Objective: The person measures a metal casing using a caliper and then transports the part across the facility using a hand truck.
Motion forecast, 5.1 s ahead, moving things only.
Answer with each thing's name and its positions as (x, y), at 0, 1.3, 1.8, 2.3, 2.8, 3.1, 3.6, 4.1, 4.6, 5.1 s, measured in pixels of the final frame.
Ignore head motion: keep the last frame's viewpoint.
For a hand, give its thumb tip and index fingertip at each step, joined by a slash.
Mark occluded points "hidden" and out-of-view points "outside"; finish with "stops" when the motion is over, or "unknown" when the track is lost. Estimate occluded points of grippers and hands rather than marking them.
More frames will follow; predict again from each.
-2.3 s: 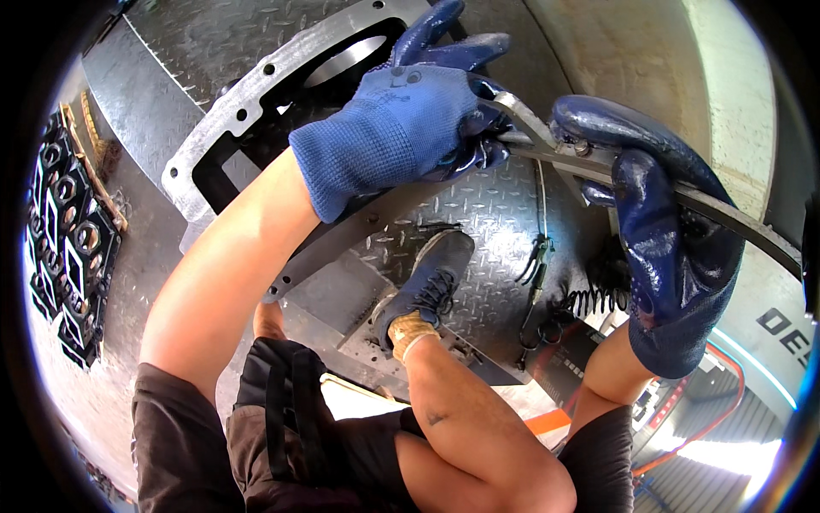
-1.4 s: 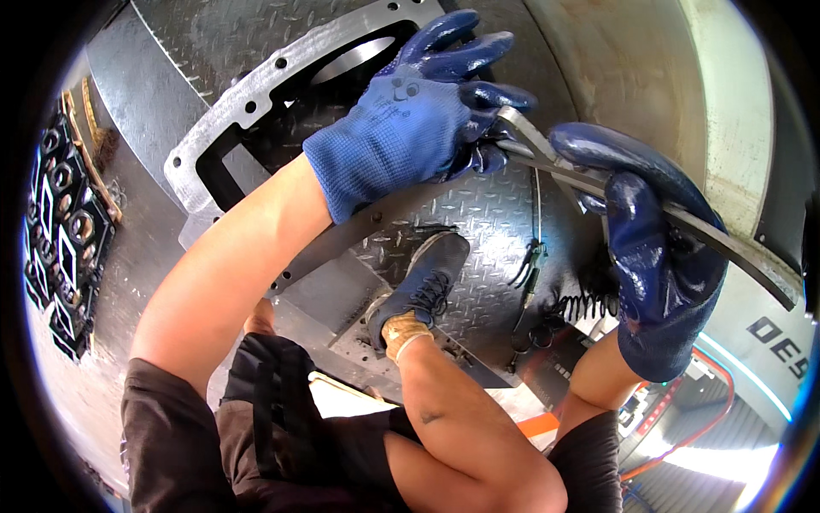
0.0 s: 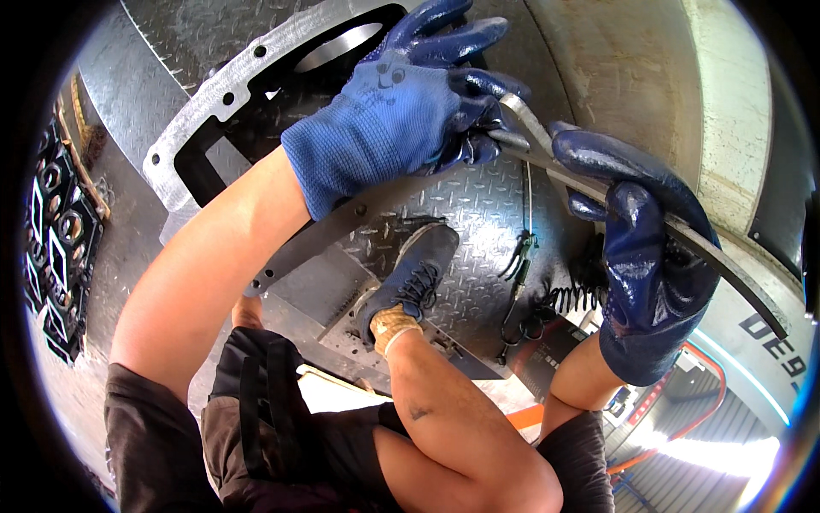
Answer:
steel depth caliper: (559, 171) (664, 245) (656, 258) (650, 259) (658, 264) (669, 266) (661, 259) (637, 259) (616, 251) (607, 251)
small metal pin: (505, 137) (431, 134) (428, 133) (437, 132) (429, 134) (438, 133) (446, 133) (444, 75) (380, 183) (433, 210)
left hand: (470, 138)/(510, 118) (461, 130)/(471, 122) (459, 137)/(468, 128) (479, 140)/(478, 128) (470, 141)/(471, 127) (467, 141)/(477, 126) (472, 138)/(494, 125) (495, 119)/(500, 94) (413, 234)/(421, 222) (461, 241)/(448, 239)
right hand: (616, 197)/(622, 162) (681, 272)/(697, 247) (661, 276)/(698, 263) (659, 285)/(685, 267) (676, 287)/(691, 271) (661, 269)/(712, 261) (652, 275)/(702, 264) (634, 278)/(681, 270) (668, 287)/(654, 244) (651, 282)/(649, 245)

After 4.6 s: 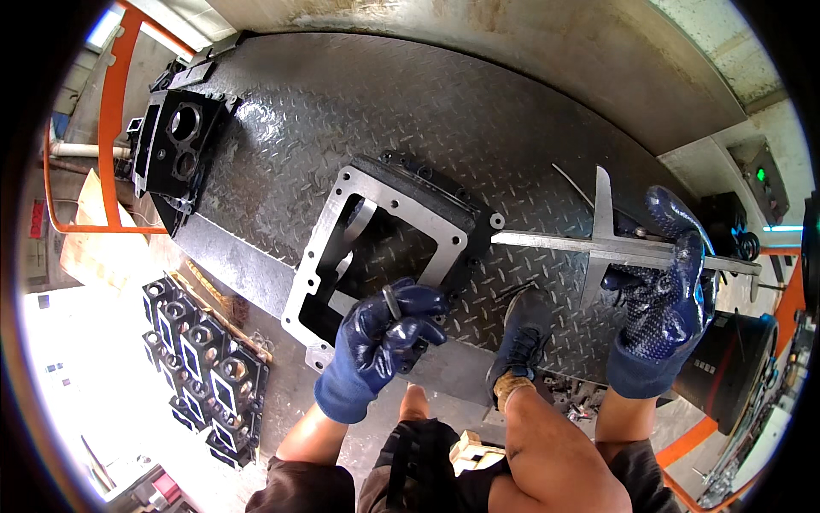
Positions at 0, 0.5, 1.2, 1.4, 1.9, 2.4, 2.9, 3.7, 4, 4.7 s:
steel depth caliper: (615, 249) (606, 255) (607, 249) (608, 246) (607, 245) (582, 244) (590, 245) (468, 273) (463, 262) (444, 269)
small metal pin: (391, 301) (420, 305) (431, 304) (424, 318) (429, 278) (439, 250) (455, 243) hidden hidden hidden
left hand: (417, 322)/(435, 310) (426, 319)/(458, 314) (459, 314)/(469, 296) (450, 316)/(458, 294) (447, 281)/(446, 254) (447, 249)/(450, 222) (461, 245)/(469, 216) (459, 256)/(465, 220) (448, 255)/(456, 224) (453, 242)/(455, 214)
right hand: (691, 247)/(662, 208) (670, 255)/(656, 214) (692, 229)/(646, 197) (687, 231)/(637, 199) (685, 229)/(649, 195) (665, 231)/(638, 204) (675, 236)/(648, 206) (470, 301)/(479, 248) (466, 272)/(449, 239) (471, 273)/(447, 256)

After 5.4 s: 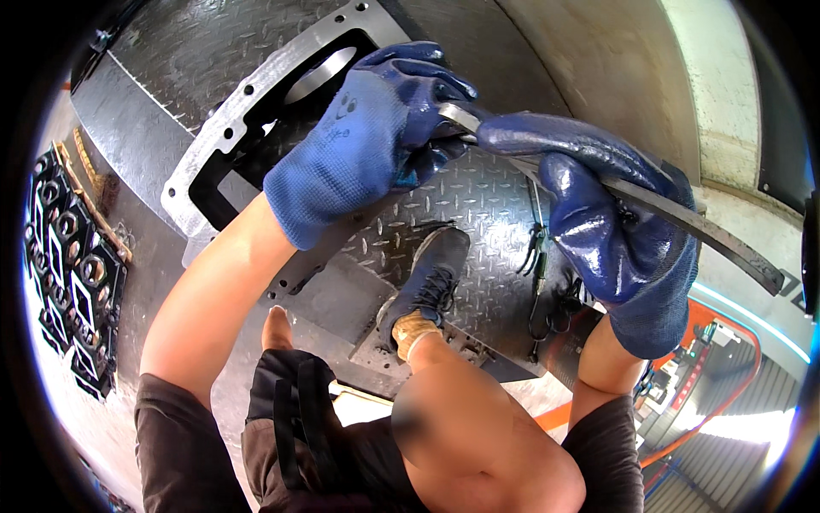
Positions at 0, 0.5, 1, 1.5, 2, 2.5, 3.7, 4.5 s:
steel depth caliper: (523, 162) (507, 153) (512, 154) (518, 152) (512, 155) (518, 161) (616, 230) (613, 240)
small metal pin: hidden (478, 139) (488, 142) (492, 141) (488, 142) (487, 150) (418, 143) (418, 144)
left hand: (440, 149)/(471, 115) (448, 142)/(462, 115) (443, 153)/(466, 105) (444, 150)/(470, 106) (447, 148)/(471, 110) (451, 162)/(478, 120) (433, 148)/(462, 127) (435, 147)/(462, 128)
right hand: (562, 181)/(543, 148) (573, 161)/(564, 134) (594, 181)/(586, 153) (593, 177)/(583, 149) (583, 172)/(560, 143) (601, 178)/(567, 135) (679, 263)/(662, 225) (660, 273)/(661, 245)

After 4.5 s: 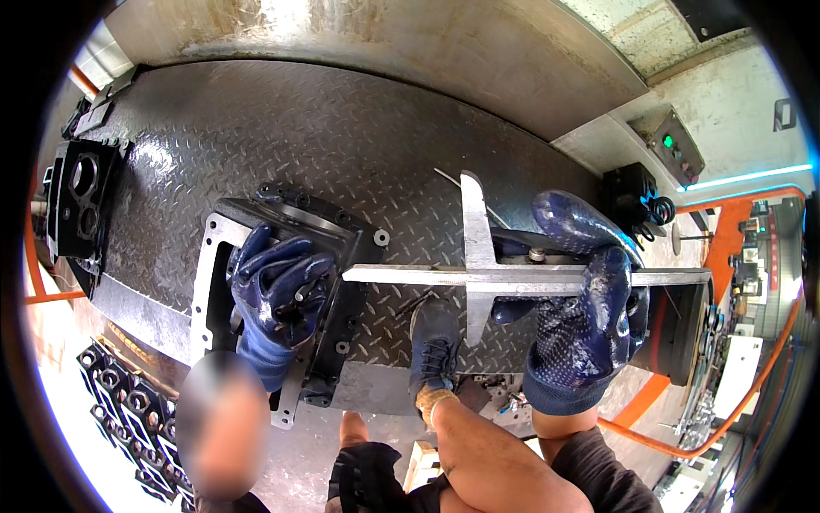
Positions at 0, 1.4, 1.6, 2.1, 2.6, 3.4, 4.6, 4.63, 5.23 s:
steel depth caliper: (500, 278) (547, 259) (535, 263) (498, 288) (439, 314) (391, 333) (374, 334) stops
left hand: (320, 285)/(326, 262) (359, 325)/(372, 309) (362, 345)/(365, 325) (345, 342)/(349, 322) (341, 328)/(341, 300) (375, 344)/(364, 313) (363, 353)/(344, 334) (363, 353)/(345, 334) (357, 342)/(357, 319)
right hand: (579, 280)/(579, 236) (570, 280)/(593, 244) (582, 278)/(589, 243) (524, 296)/(537, 259) (468, 315)/(457, 294) (461, 345)/(438, 319) (385, 342)/(375, 326) (386, 343)/(376, 327) (398, 340)/(384, 321)

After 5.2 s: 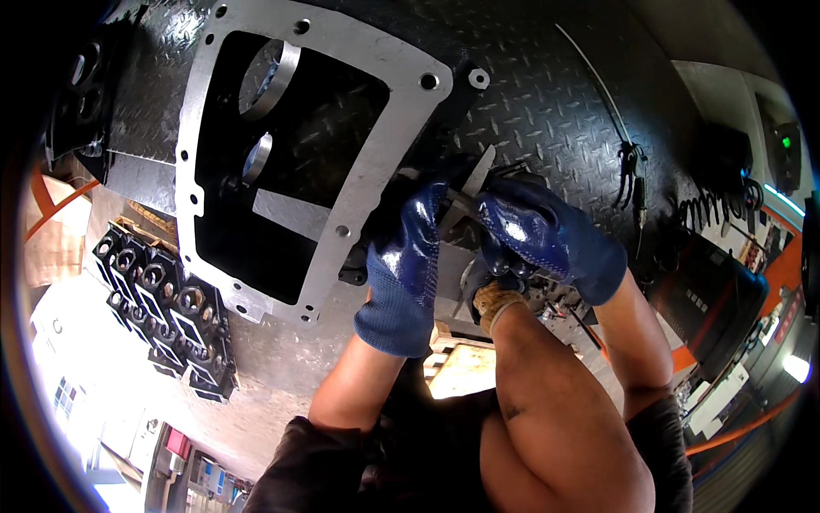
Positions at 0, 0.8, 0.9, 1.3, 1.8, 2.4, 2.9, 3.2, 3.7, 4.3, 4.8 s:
left hand: (434, 211)/(433, 177) (419, 219)/(414, 179) (411, 222)/(413, 179) (410, 202)/(419, 178) (404, 195)/(423, 177) (412, 192)/(425, 174) (416, 196)/(424, 173) (425, 205)/(426, 177) (432, 213)/(420, 173) (433, 202)/(433, 180) (426, 210)/(427, 176)
right hand: (493, 219)/(475, 187) (502, 238)/(492, 199) (503, 237)/(495, 196) (503, 239)/(495, 195) (509, 245)/(501, 193) (506, 242)/(496, 194) (511, 247)/(498, 196) (512, 255)/(497, 194) (509, 241)/(505, 187) (507, 236)/(505, 189) (500, 233)/(496, 193)

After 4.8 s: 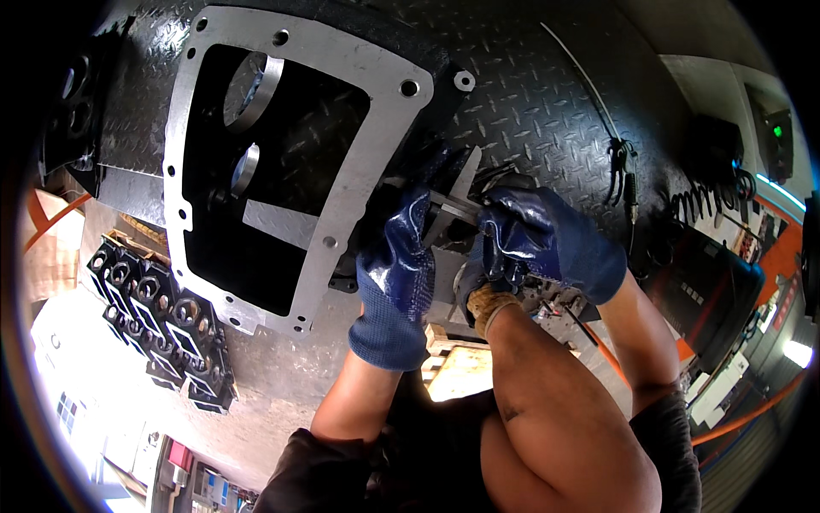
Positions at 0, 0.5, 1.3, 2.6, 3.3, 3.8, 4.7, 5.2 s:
steel depth caliper: (459, 208) (457, 210) (456, 208) (517, 309) (509, 333) (499, 339) stops
left hand: (415, 216)/(416, 181) (417, 213)/(415, 180) (414, 208)/(414, 181) (456, 311)/(460, 296) (447, 325)/(456, 320) (438, 328)/(452, 327) (453, 328)/(463, 336) (451, 332)/(441, 314)
right hand: (491, 236)/(486, 196) (486, 248)/(481, 202) (486, 241)/(478, 199) (560, 339)/(538, 284) (554, 360)/(533, 310) (552, 365)/(532, 314) (552, 367)/(525, 304) (552, 360)/(526, 305)

